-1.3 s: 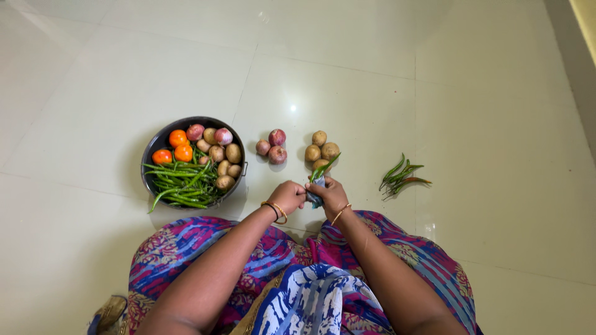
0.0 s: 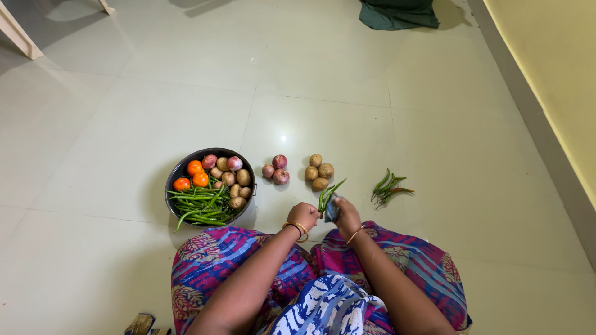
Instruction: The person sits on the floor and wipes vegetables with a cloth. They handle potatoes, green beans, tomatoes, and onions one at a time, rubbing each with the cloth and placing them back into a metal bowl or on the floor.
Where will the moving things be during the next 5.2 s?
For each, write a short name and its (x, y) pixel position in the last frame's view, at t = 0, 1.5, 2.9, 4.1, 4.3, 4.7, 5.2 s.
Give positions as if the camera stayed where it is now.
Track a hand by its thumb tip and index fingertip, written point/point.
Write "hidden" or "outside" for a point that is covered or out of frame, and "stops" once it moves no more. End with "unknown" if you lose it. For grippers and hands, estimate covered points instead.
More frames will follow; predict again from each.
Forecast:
small blue cloth: (332, 210) (324, 207) (331, 194) (335, 188) (339, 187) (320, 199) (330, 194)
small bunch of green chilies: (327, 195) (325, 186) (320, 189) (325, 202) (323, 198) (313, 186) (323, 197)
left hand: (319, 214)/(320, 218) (320, 211)/(321, 218) (321, 206)/(323, 211) (323, 218)/(322, 225) (321, 213)/(324, 218) (312, 205)/(312, 212) (322, 215)/(325, 221)
right hand: (338, 198)/(332, 199) (320, 198)/(319, 194) (333, 191)/(334, 189) (331, 186)/(337, 184) (342, 182)/(343, 182) (313, 198)/(318, 195) (323, 192)/(332, 190)

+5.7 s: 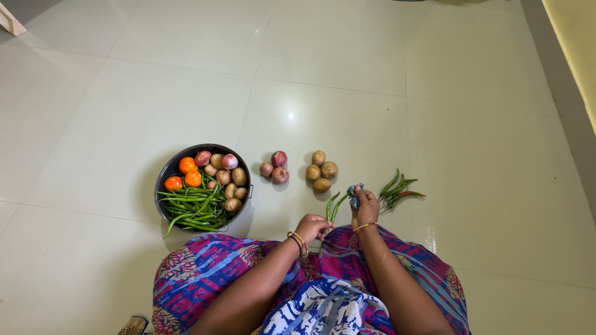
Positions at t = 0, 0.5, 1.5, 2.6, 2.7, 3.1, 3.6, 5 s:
small blue cloth: (354, 195) (332, 204) (348, 198) (332, 204) (335, 203) (349, 196) (354, 194) (361, 191)
small bunch of green chilies: (333, 206) (322, 193) (333, 206) (327, 194) (329, 196) (333, 203) (325, 195) (331, 200)
left hand: (330, 223)/(334, 227) (320, 211)/(325, 215) (331, 222)/(334, 228) (324, 214)/(324, 222) (326, 216)/(329, 221) (330, 221)/(333, 226) (323, 213)/(327, 217) (327, 218)/(330, 224)
right hand: (359, 188)/(359, 190) (332, 198)/(333, 199) (345, 191)/(351, 191) (328, 201)/(334, 200) (331, 198)/(336, 198) (349, 189)/(353, 190) (357, 187)/(358, 189) (363, 184)/(366, 185)

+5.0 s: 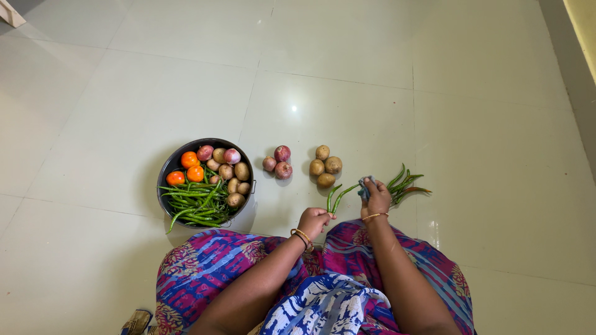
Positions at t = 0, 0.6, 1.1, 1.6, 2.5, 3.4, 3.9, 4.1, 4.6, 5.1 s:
small blue cloth: (365, 187) (330, 203) (343, 196) (360, 189) (328, 208) (326, 203) (325, 204) (332, 202) (341, 196) (328, 205)
small bunch of green chilies: (335, 196) (324, 187) (333, 193) (330, 195) (332, 188) (316, 188) (321, 183) (324, 193) (329, 198) (320, 188)
left hand: (331, 214)/(334, 220) (322, 205)/(324, 212) (330, 212)/(334, 217) (326, 212)/(330, 214) (318, 212)/(318, 212) (316, 204)/(320, 210) (318, 207)/(318, 210) (321, 211)/(320, 214) (324, 215)/(322, 220) (323, 210)/(323, 220)
right hand: (367, 180)/(371, 181) (325, 200)/(329, 199) (341, 188)/(346, 190) (361, 181)/(364, 183) (324, 198)/(330, 200) (329, 195)/(329, 195) (320, 202)/(325, 193) (326, 199)/(330, 193) (339, 191)/(337, 191) (320, 201)/(323, 205)

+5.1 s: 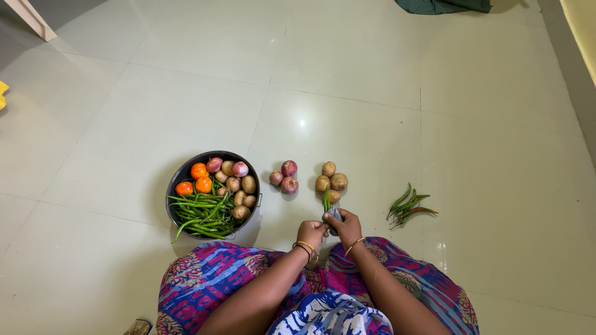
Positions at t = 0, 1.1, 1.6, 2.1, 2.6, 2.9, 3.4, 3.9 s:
small blue cloth: (333, 220) (359, 208) (325, 217) (332, 215) (350, 210) (350, 204) (324, 215) (332, 214)
small bunch of green chilies: (326, 202) (334, 215) (326, 202) (328, 204) (338, 219) (333, 212) (314, 198) (325, 196)
left hand: (328, 224)/(328, 234) (331, 233)/(329, 242) (327, 225)/(327, 233) (327, 226)/(326, 229) (332, 236)/(329, 239) (330, 229)/(329, 237) (319, 217)/(321, 227) (324, 216)/(324, 221)
right hand: (326, 215)/(328, 219) (367, 199)/(365, 195) (333, 209)/(330, 211) (328, 213)/(331, 207) (346, 204)/(350, 198) (358, 198)/(358, 196) (324, 216)/(320, 209) (325, 213)/(326, 210)

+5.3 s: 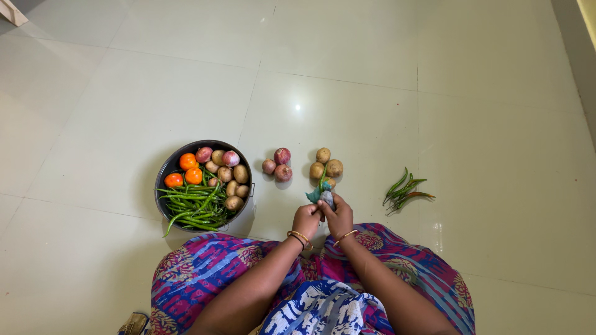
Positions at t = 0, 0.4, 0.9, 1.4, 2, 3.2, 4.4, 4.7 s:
small blue cloth: (322, 195) (330, 195) (340, 190) (353, 185) (339, 186) (335, 196) (341, 193) (332, 204)
small bunch of green chilies: (322, 184) (331, 194) (337, 201) (340, 205) (323, 190) (334, 200) (324, 192) (329, 192)
left hand: (322, 208)/(324, 218) (328, 214)/(327, 219) (330, 217)/(330, 219) (333, 219)/(331, 221) (323, 208)/(327, 212) (331, 217)/(329, 221) (321, 209)/(325, 212) (322, 209)/(324, 215)
right hand: (320, 201)/(324, 195) (330, 195)/(328, 195) (343, 189)/(340, 191) (356, 182)/(354, 181) (342, 188)/(338, 192) (336, 194)/(332, 192) (344, 192)/(342, 191) (323, 206)/(324, 209)

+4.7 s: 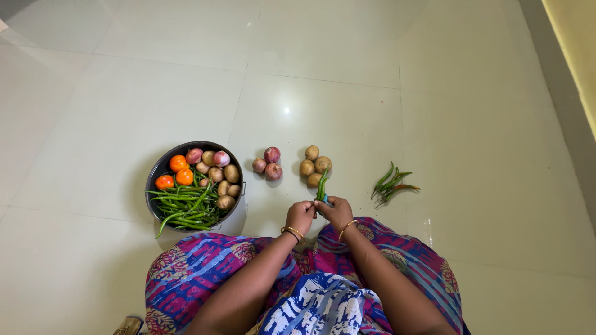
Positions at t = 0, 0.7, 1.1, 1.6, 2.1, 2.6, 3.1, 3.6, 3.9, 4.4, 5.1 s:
small blue cloth: (325, 200) (387, 176) (393, 191) (395, 191) (337, 199) (326, 206) (329, 202) (329, 195) (329, 192) (311, 187) (316, 185)
small bunch of green chilies: (322, 186) (392, 168) (399, 182) (398, 187) stops
orange-red tomato: (184, 177) (184, 177) (184, 177) (184, 177) (184, 177) (189, 174) (228, 175) (272, 177) (306, 194) (310, 196) (308, 187)
left hand: (315, 206)/(317, 211) (317, 210)/(319, 208) (315, 211)/(318, 209) (312, 209)/(315, 207) (243, 162)/(242, 158) (194, 178)/(184, 168) (192, 174)/(175, 165) (266, 178)/(271, 171) (302, 195)/(302, 186) (305, 194)/(307, 184) (306, 189)/(304, 180)
right hand: (316, 202)/(317, 205) (381, 172)/(383, 184) (387, 185)/(392, 199) (395, 185)/(400, 189) (339, 201)/(341, 196) (328, 212)/(330, 204) (331, 210)/(333, 198) (332, 202)/(333, 194) (332, 198)/(334, 190) (320, 202)/(316, 188) (322, 193)/(318, 184)

